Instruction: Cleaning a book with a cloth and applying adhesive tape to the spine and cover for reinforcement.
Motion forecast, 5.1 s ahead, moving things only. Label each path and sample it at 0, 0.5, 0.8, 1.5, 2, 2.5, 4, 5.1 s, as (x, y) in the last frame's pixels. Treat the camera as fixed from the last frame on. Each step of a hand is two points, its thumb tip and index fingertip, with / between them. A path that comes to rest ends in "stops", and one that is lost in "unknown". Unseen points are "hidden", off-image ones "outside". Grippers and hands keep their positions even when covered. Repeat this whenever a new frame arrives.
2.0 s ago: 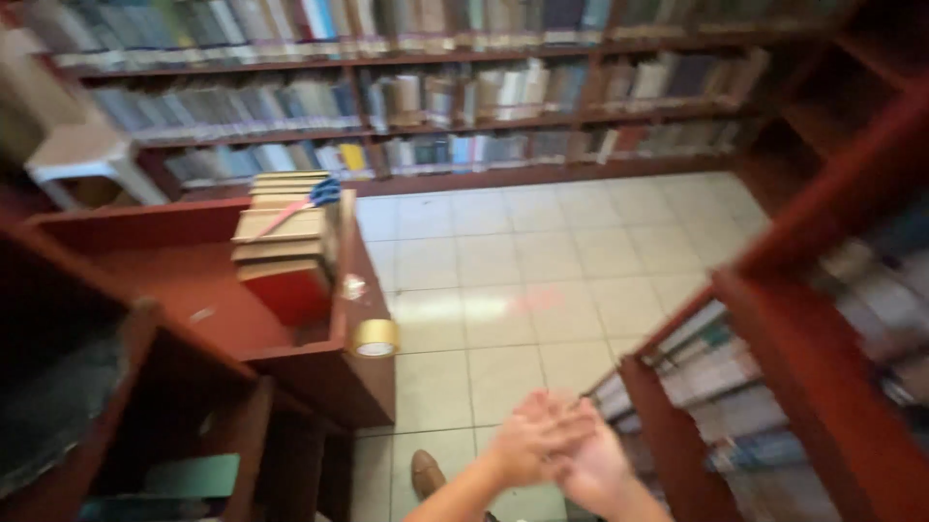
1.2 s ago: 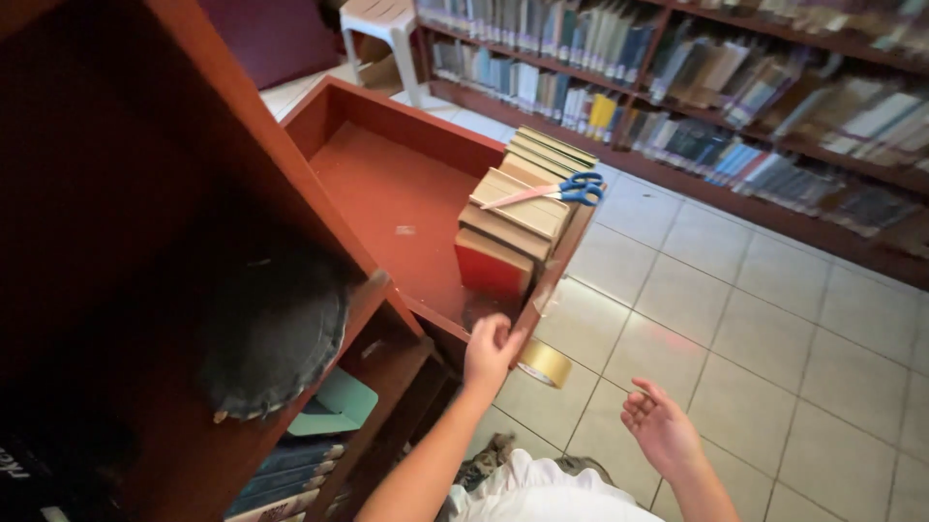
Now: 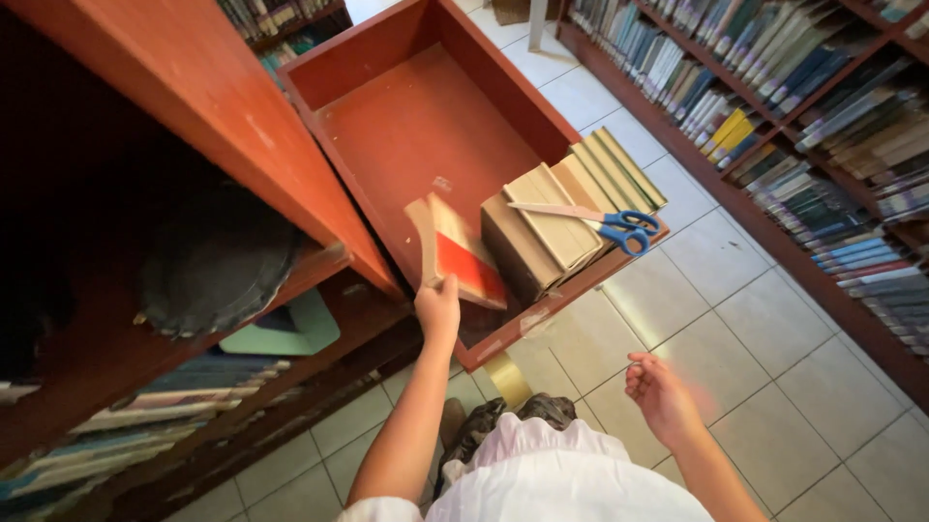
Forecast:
red and cream paperback book: (453, 255) (449, 308) (425, 332) (437, 313) (433, 328) (434, 321) (539, 290) (568, 303)
round dark gray cloth: (218, 264) (218, 264) (183, 284) (414, 338) (435, 303) (471, 293) (588, 322) (533, 361)
left hand: (450, 281)/(448, 302) (428, 355)/(418, 321) (428, 354)/(402, 325) (426, 365)/(414, 344) (423, 366)/(414, 339) (425, 365)/(410, 330) (481, 330)/(503, 276) (443, 322)/(500, 293)
right hand: (644, 362)/(632, 357) (505, 328)/(495, 322) (226, 313)/(206, 294) (373, 358)/(376, 345) (424, 322)/(414, 309) (478, 265)/(472, 254) (567, 363)/(588, 293) (492, 405)/(467, 359)

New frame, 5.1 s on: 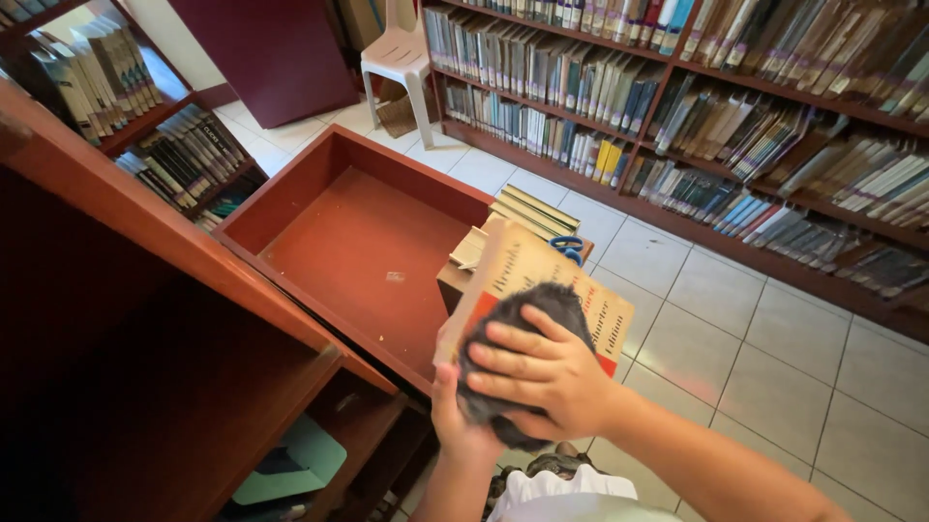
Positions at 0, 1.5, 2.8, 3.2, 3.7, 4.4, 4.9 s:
red and cream paperback book: (534, 312) (523, 323) (519, 277) (487, 292) (470, 303) (516, 354) (463, 300)
round dark gray cloth: (525, 362) (563, 318) (630, 287) (527, 373) (507, 380) (542, 252) (551, 301)
left hand: (442, 364)/(478, 325) (513, 403)/(500, 333) (422, 324)/(427, 269) (450, 243)/(463, 236) (437, 260)/(454, 247) (454, 315)/(488, 286) (458, 311)/(402, 290)
right hand: (509, 411)/(474, 381) (558, 269)/(537, 231) (609, 255)/(628, 230) (521, 444)/(473, 382) (481, 418)/(444, 397) (517, 216)/(530, 195) (539, 264)/(535, 248)

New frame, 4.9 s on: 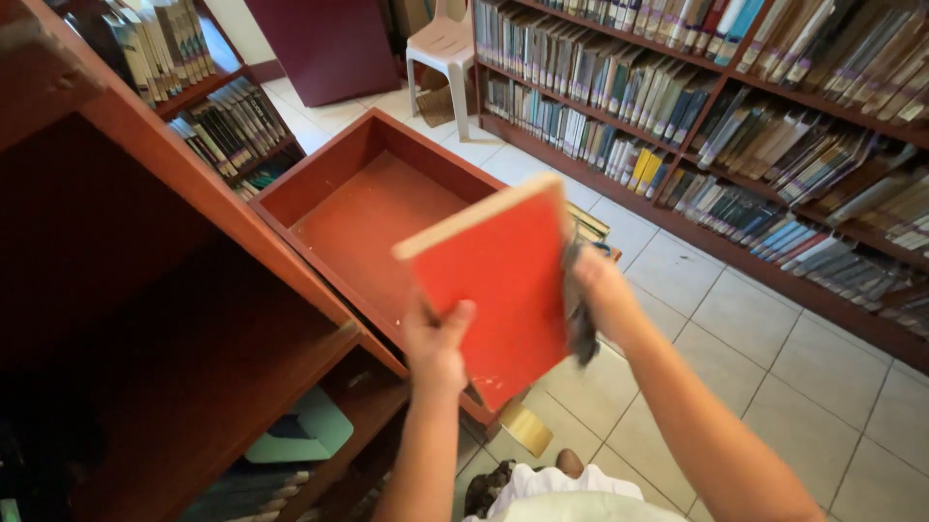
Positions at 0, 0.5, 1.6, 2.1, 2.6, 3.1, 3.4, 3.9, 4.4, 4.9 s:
red and cream paperback book: (491, 290) (502, 307) (498, 293) (514, 289) (501, 297) (473, 294) (474, 277) (505, 307) (514, 271) (586, 232)
round dark gray cloth: (579, 302) (577, 286) (612, 291) (540, 311) (516, 309) (538, 288) (495, 331) (588, 268) (577, 323) (574, 356)
left hand: (486, 299)/(432, 273) (465, 314)/(442, 279) (506, 369)/(492, 360) (499, 360)/(503, 320) (493, 386)/(503, 371) (463, 390)/(470, 324) (477, 389)/(472, 332) (479, 376)/(483, 333) (495, 371)/(474, 328) (505, 330)/(482, 299)
right hand: (572, 263)/(569, 246) (549, 285)/(570, 204) (620, 243)/(614, 237) (527, 321)/(512, 261) (508, 358)/(480, 318) (526, 321)/(497, 278) (483, 394)/(456, 327) (570, 231)/(561, 229) (583, 293)/(558, 274) (547, 344)/(570, 314)

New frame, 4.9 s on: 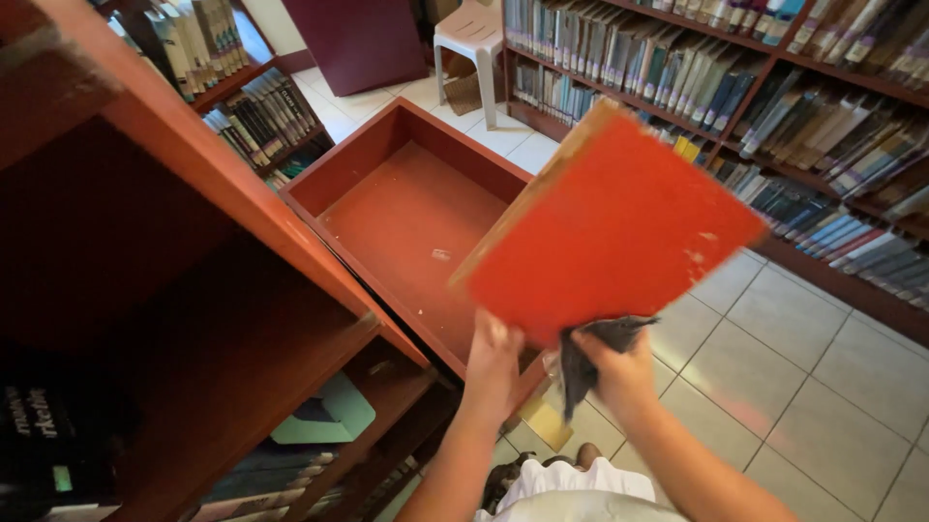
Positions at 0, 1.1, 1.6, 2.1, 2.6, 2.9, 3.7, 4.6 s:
red and cream paperback book: (607, 228) (495, 312) (495, 356) (546, 347) (493, 319) (432, 362) (254, 412) (251, 417)
round dark gray cloth: (592, 355) (483, 375) (543, 271) (513, 242) (559, 304) (569, 263) (548, 242) (550, 247)
blue-handled scissors: (556, 277) (556, 277) (556, 277) (556, 277) (556, 277) (556, 277) (556, 277) (620, 266)
left hand: (520, 327)/(499, 295) (468, 281)/(509, 268) (476, 304)/(523, 289) (505, 299)/(506, 278) (482, 318)/(464, 281) (412, 422)/(395, 385) (249, 487)/(260, 452) (579, 391)/(580, 389)
right hand: (564, 343)/(589, 312) (447, 451)/(411, 411) (506, 269)/(516, 211) (485, 235)/(491, 194) (530, 267)/(528, 247) (565, 243)/(576, 227) (595, 236)/(587, 233) (636, 264)/(623, 249)

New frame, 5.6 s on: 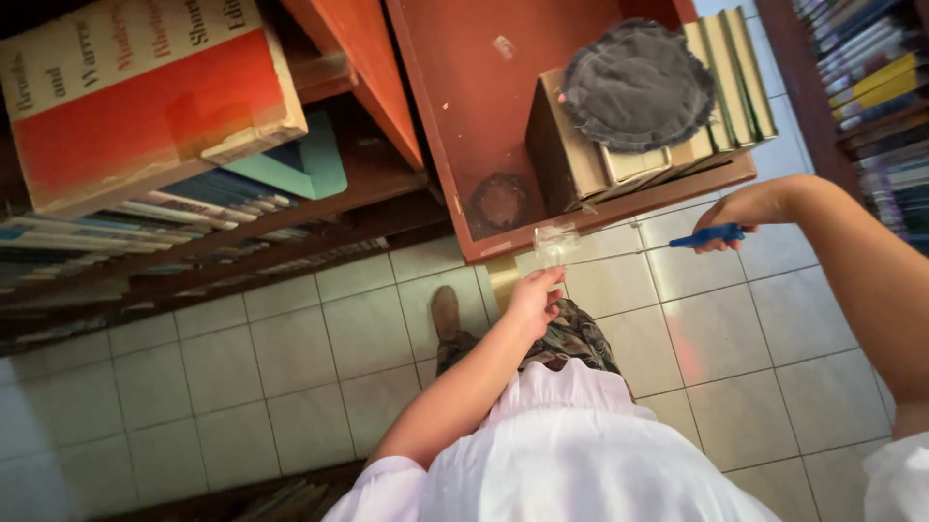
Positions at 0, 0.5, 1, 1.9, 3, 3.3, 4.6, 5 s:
blue-handled scissors: (682, 241) (635, 229) (653, 250) (660, 110) stops
piece of clear adhesive tape: (543, 265) (542, 264) (553, 308) (433, 253) (262, 158) (263, 152) (284, 140) (283, 130)
left hand: (562, 268)/(561, 269) (564, 267)/(561, 272) (557, 314)/(562, 313) (407, 279)/(425, 244) (220, 113)/(246, 100) (227, 123)/(242, 119) (249, 110)/(254, 115) (240, 101)/(247, 109)
right hand: (701, 244)/(706, 255) (660, 235)/(663, 245) (686, 246)/(672, 257) (449, 247)/(439, 234) (314, 190)/(307, 183) (305, 167)/(310, 166) (307, 139)/(330, 128) (305, 136)/(325, 120)

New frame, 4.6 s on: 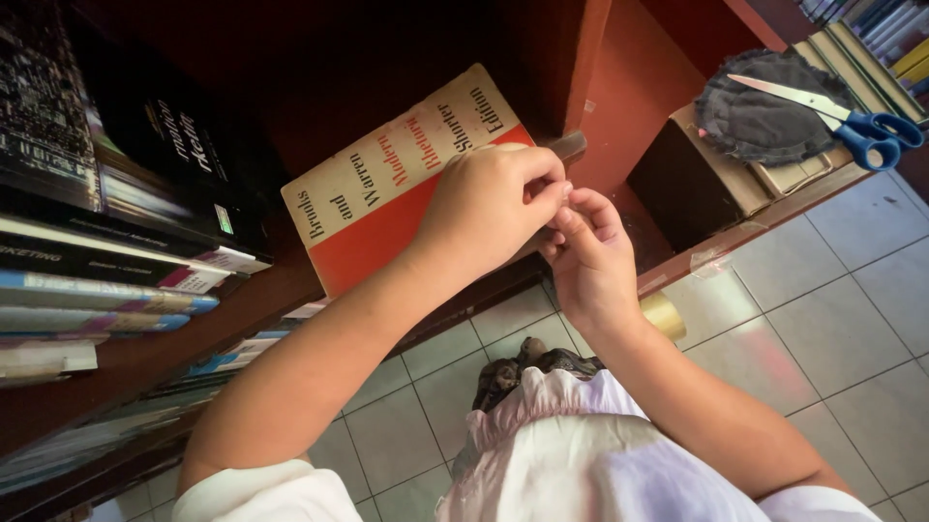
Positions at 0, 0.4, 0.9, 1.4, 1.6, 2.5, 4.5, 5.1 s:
piece of clear adhesive tape: (559, 210) (557, 202) (554, 199) (550, 203) (552, 200) (532, 193) hidden hidden
left hand: (560, 187)/(558, 191) (558, 181)/(557, 187) (552, 172)/(548, 180) (543, 174)/(542, 177) (546, 174)/(545, 175) (533, 174)/(520, 164) (611, 295)/(606, 286) (666, 343)/(673, 338)
right hand: (560, 207)/(574, 193) (553, 206)/(563, 189) (542, 204)/(562, 186) (538, 218)/(564, 197) (539, 199)/(558, 192) (539, 200)/(561, 199) outside (714, 262)/(725, 258)

